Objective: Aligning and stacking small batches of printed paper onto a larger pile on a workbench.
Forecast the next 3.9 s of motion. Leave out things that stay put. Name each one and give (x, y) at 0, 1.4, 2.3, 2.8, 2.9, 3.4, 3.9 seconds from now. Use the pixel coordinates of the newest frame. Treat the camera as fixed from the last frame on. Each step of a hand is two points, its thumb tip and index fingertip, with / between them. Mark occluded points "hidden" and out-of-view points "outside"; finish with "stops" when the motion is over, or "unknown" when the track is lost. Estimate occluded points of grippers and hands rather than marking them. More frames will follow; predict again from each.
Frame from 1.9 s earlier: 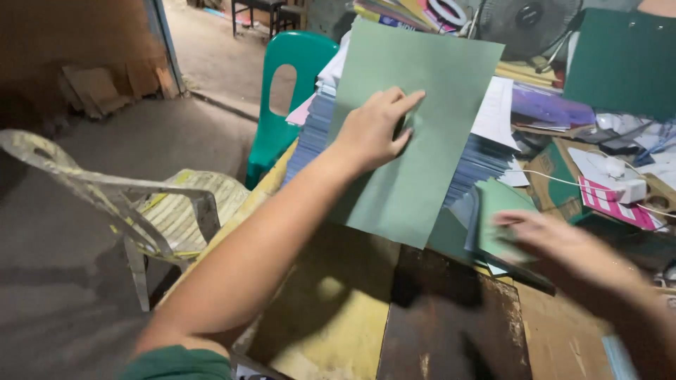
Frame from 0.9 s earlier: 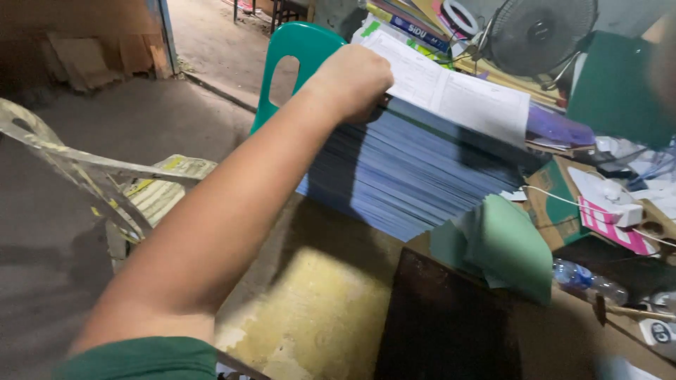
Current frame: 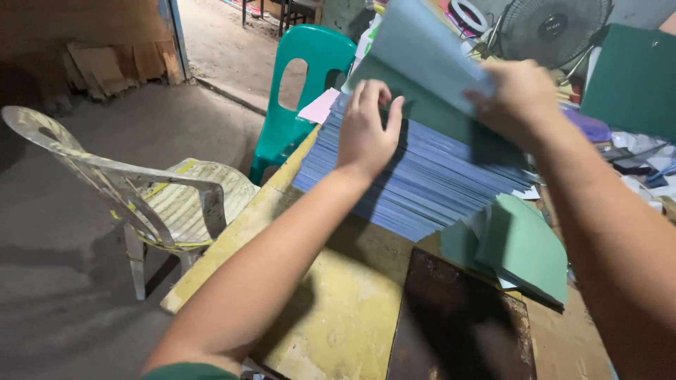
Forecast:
batch of paper with green cover sheets: (433, 79) (448, 109) (470, 87) (477, 81) (475, 78) (477, 63) hidden
left hand: (398, 98)/(387, 104) (369, 82)/(367, 82) (341, 75)/(352, 62) (438, 93)/(438, 71) (439, 97)/(448, 79) (416, 94)/(413, 89) (499, 172)/(503, 167)
right hand: (466, 94)/(476, 88) outside (474, 111)/(484, 118) (479, 108)/(487, 113) (480, 106)/(489, 114) (498, 101)/(501, 89) unknown

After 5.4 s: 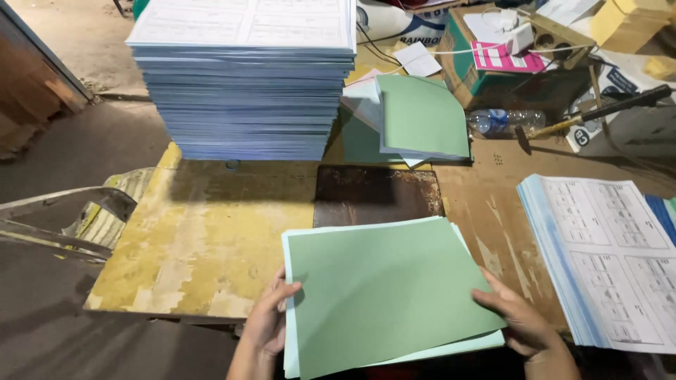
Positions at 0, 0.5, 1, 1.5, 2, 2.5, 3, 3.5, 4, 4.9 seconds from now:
batch of paper with green cover sheets: (386, 296) (404, 266) (416, 261) (405, 278) (391, 238) (399, 276) (413, 240) (397, 263) (411, 233) (414, 227)
left hand: (301, 287)/(302, 257) (323, 289)/(313, 247) (333, 272)/(287, 244) (323, 296)/(294, 244) (323, 277)/(311, 238) (309, 279)/(276, 243) (325, 281)/(329, 245) (317, 274)/(287, 236) (312, 288)/(305, 247) (311, 286)/(317, 268)
right hand: (472, 291)/(462, 274) (478, 302)/(483, 269) (477, 277)/(491, 272) (493, 332)/(490, 297) (446, 282)/(460, 261) (479, 289)/(490, 265) (457, 282)/(469, 285) (474, 273)/(485, 279) (475, 289)/(496, 322) (478, 282)/(491, 307)

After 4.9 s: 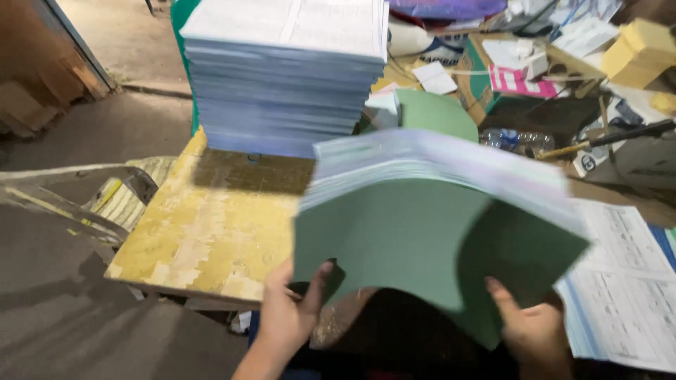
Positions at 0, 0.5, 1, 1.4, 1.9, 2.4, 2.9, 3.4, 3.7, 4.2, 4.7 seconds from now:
batch of paper with green cover sheets: (428, 224) (401, 249) (424, 238) (403, 247) (414, 262) (415, 266) (427, 234) (428, 266) (417, 247) (420, 260) (417, 263)
left hand: (331, 265)/(334, 253) (327, 269)/(307, 236) (336, 269)/(317, 232) (329, 253)/(319, 222) (338, 267)/(317, 230) (339, 264)/(319, 231) (338, 257)/(330, 236) (334, 266)/(322, 240) (345, 259)/(322, 236) (342, 271)/(334, 239) (337, 261)/(324, 230)
right hand: (484, 283)/(495, 309) (462, 281)/(475, 266) (498, 318)/(511, 338) (468, 266)/(478, 254) (489, 297)/(499, 328) (495, 294)/(504, 275) (484, 287)/(494, 276) (508, 289)/(518, 270) (472, 275)/(488, 271) (492, 301)/(498, 292) (498, 289)/(505, 275)

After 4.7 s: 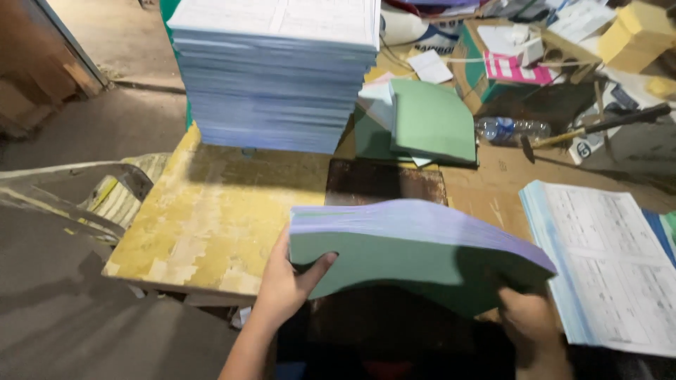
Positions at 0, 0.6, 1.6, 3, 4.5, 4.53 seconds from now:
batch of paper with green cover sheets: (412, 253) (420, 233) (430, 227) (411, 263) (412, 240) (412, 239)
left hand: (332, 253)/(319, 222) (337, 262)/(330, 243) (334, 251)/(336, 229) (328, 258)/(315, 226) (338, 248)/(321, 224) (338, 247)/(321, 228)
right hand: (493, 278)/(500, 264) (489, 287)/(500, 276) (473, 276)/(479, 284) (498, 295)/(495, 297) (486, 266)/(490, 272) (482, 263)/(487, 285)

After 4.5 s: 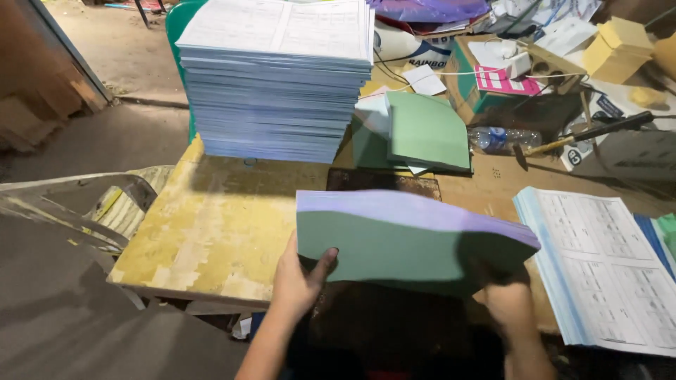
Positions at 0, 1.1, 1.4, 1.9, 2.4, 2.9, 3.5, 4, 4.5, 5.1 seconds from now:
batch of paper with green cover sheets: (407, 243) (422, 259) (413, 259) (403, 271) (399, 226) (473, 205) (400, 181) (450, 208) (424, 198) (422, 219)
left hand: (334, 251)/(319, 233) (328, 254)/(324, 231) (340, 261)/(328, 233) (336, 257)/(329, 237) (361, 245)/(321, 226) (399, 233)/(388, 211) (347, 222)/(333, 196) (370, 238)/(357, 209) (374, 242)/(366, 200) (371, 245)/(353, 222)
right hand: (475, 266)/(481, 288) (507, 279)/(510, 261) (508, 284)/(509, 255) (375, 255)/(390, 234) (461, 238)/(463, 212) (491, 243)/(511, 230) (460, 294)/(465, 267) (453, 264)/(465, 261) (423, 245)/(434, 232) (440, 247)/(452, 253)

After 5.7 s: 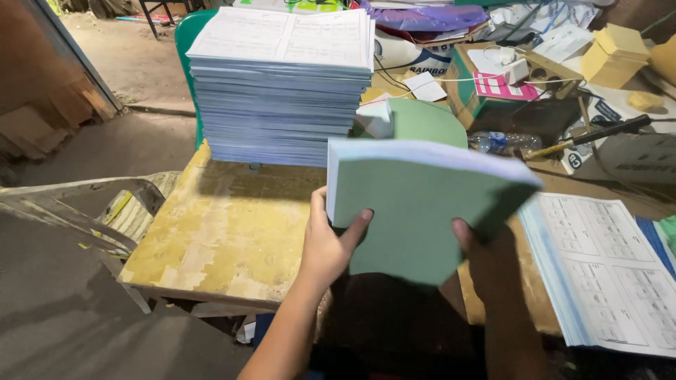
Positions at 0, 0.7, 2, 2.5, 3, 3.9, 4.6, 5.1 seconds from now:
batch of paper with green cover sheets: (420, 209) (426, 233) (439, 192) (425, 199) (434, 230) (421, 205) (410, 244) (388, 288)
left hand: (375, 218)/(342, 193) (377, 228)/(343, 181) (374, 226)/(377, 198) (375, 223)/(362, 200) (383, 219)/(365, 182) (377, 220)/(366, 202) (367, 272)/(368, 250) (367, 343)/(361, 292)
right hand: (445, 213)/(464, 207) (466, 251)/(478, 237) (457, 237)/(471, 224) (441, 225)/(457, 205) (474, 241)/(488, 224) (455, 210)/(466, 198) (479, 239)/(460, 218) (449, 321)/(441, 302)

